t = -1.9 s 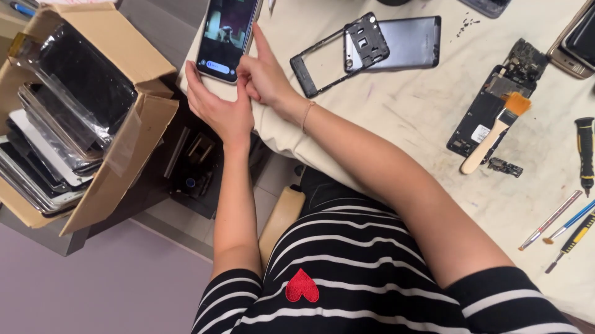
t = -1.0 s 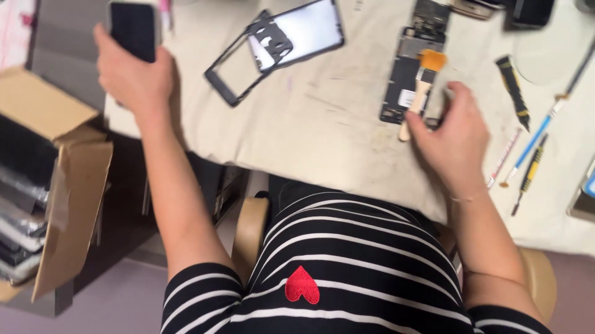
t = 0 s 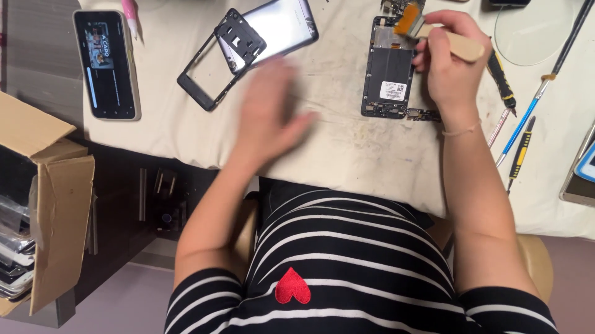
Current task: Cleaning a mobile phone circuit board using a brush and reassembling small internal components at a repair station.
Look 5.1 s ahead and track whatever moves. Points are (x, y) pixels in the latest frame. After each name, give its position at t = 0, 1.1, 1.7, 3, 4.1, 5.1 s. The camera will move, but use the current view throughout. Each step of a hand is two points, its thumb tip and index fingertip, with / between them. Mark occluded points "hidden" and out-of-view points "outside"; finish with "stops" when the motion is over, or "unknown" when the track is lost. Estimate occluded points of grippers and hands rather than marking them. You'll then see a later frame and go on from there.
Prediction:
smartphone in a light case: (107, 65) (107, 65) (107, 65) (107, 65) (101, 67) (102, 79)
flat wooden brush with orange bristles: (439, 37) (416, 47) (416, 115) (422, 97) (416, 108) (442, 87)
left hand: (303, 111)/(289, 72) (378, 125)/(369, 31) (366, 129)/(350, 55) (143, 109)/(106, 103) (128, 108)/(77, 119) (130, 101)/(79, 104)
right hand: (439, 29)/(429, 23) (416, 59)/(408, 33) (415, 114)/(395, 106) (424, 103)/(406, 90) (420, 103)/(405, 99) (437, 93)/(431, 82)

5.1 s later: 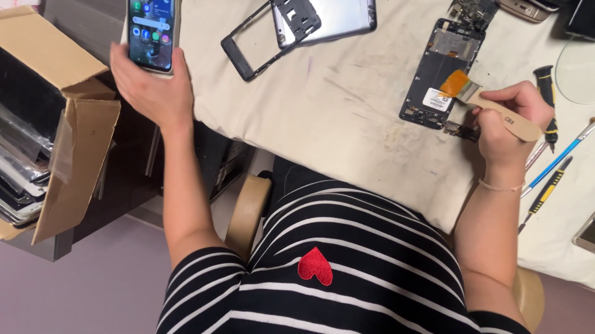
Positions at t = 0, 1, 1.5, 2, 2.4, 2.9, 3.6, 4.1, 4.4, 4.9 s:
flat wooden brush with orange bristles: (491, 107) (489, 102) (470, 103) (468, 104) (486, 98) (475, 101) (494, 103) (488, 92) (477, 100) (489, 97)
left hand: (174, 53)/(124, 45) (175, 60)/(116, 47) (177, 38)/(164, 28) (180, 55)/(123, 59) (178, 63)/(132, 62) (176, 61)/(123, 58) (174, 65)/(123, 67) (176, 63)/(118, 68) (175, 61)/(118, 59) (177, 53)/(121, 31)
right hand: (486, 111)/(484, 99) (484, 108)/(478, 97) (469, 109)/(465, 95) (472, 108)/(467, 93) (479, 104)/(477, 90) (476, 106)/(472, 91) (487, 108)/(480, 95) (485, 102)/(484, 84) (470, 111)/(466, 104) (480, 104)/(472, 94)

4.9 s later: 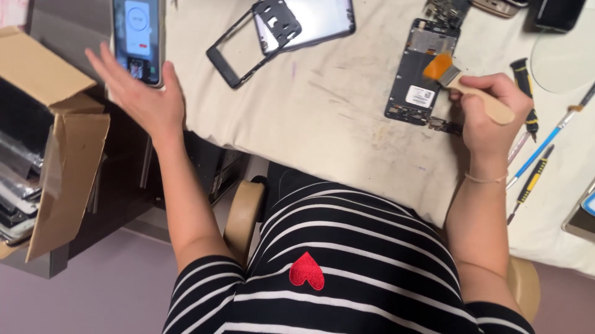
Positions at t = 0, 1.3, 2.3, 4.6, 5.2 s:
left hand: (164, 63)/(107, 44) (163, 58)/(121, 38) (395, 128)/(416, 27) (398, 129)/(413, 36) (390, 131)/(410, 51)
right hand: (461, 97)/(453, 88) (451, 87)/(461, 82) (452, 92)/(459, 75) unknown

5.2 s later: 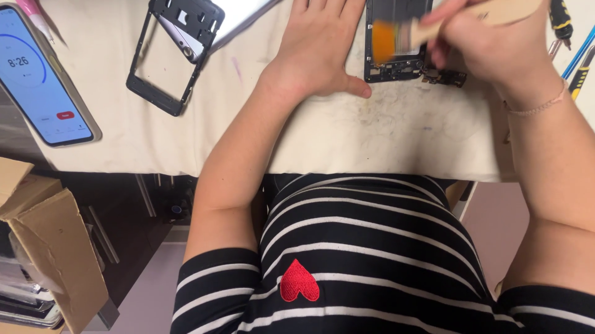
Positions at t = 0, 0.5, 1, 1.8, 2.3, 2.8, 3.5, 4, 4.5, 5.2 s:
flat wooden brush with orange bristles: (451, 24) (447, 45) (466, 57) (511, 22) (479, 10) (542, 25) (517, 65) stops
small narrow circuit board: (444, 77) (444, 77) (444, 77) (444, 77) (444, 77) (444, 77) (442, 77) (393, 83) (389, 78) (388, 80)
right hand: (447, 18)/(428, 19) (443, 60)/(420, 55) (462, 52)/(440, 50) (502, 22)/(479, 19) outside/(482, 0) (471, 78)/(515, 36) (464, 75)/(465, 72) (395, 94)/(411, 69) (409, 77)/(418, 70) (407, 73)/(411, 66)

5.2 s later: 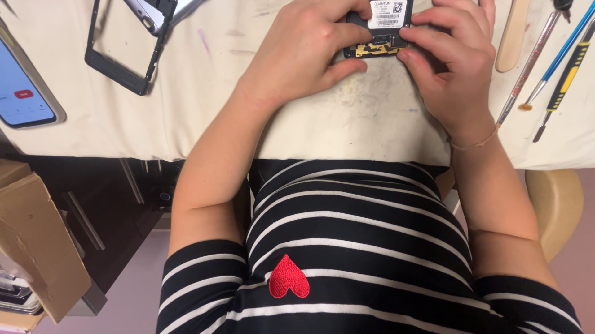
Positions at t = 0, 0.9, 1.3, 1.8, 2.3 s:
left hand: (364, 68)/(367, 40) (369, 48)/(380, 42) (353, 55)/(347, 41) (353, 62)/(348, 44) (355, 52)/(347, 43)
right hand: (398, 41)/(403, 33) (402, 39)/(402, 37) (444, 18)/(447, 17) (395, 41)/(397, 37) (398, 37)/(397, 35)

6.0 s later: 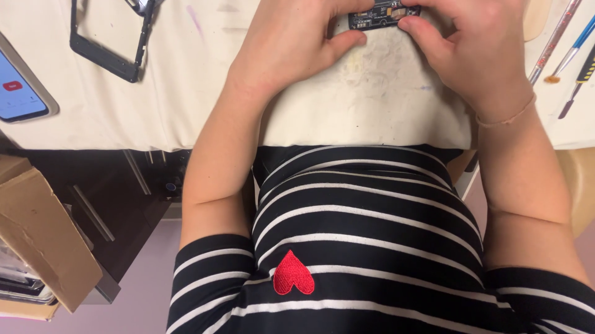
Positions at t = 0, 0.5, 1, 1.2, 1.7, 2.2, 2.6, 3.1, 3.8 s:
small narrow circuit board: (381, 17) (383, 14) (386, 10) (391, 8) (383, 16) (385, 11) (386, 20) (384, 14) (392, 10)
left hand: (360, 34)/(351, 28) (364, 22)/(359, 19) (368, 9)/(367, 13) (365, 3)/(374, 2) (347, 23)/outside (384, 79)/(371, 25) (378, 87)/(369, 40) (350, 72)/(366, 32) (351, 66)/(356, 38)
right hand: (402, 13)/(410, 4) (402, 12)/(410, 1) (415, 23)/(400, 11) (420, 26)/(400, 7) (422, 38)/(401, 12) (419, 36)/(400, 9) (415, 22)/(401, 16) (415, 6)/(408, 12) (410, 13)/outside

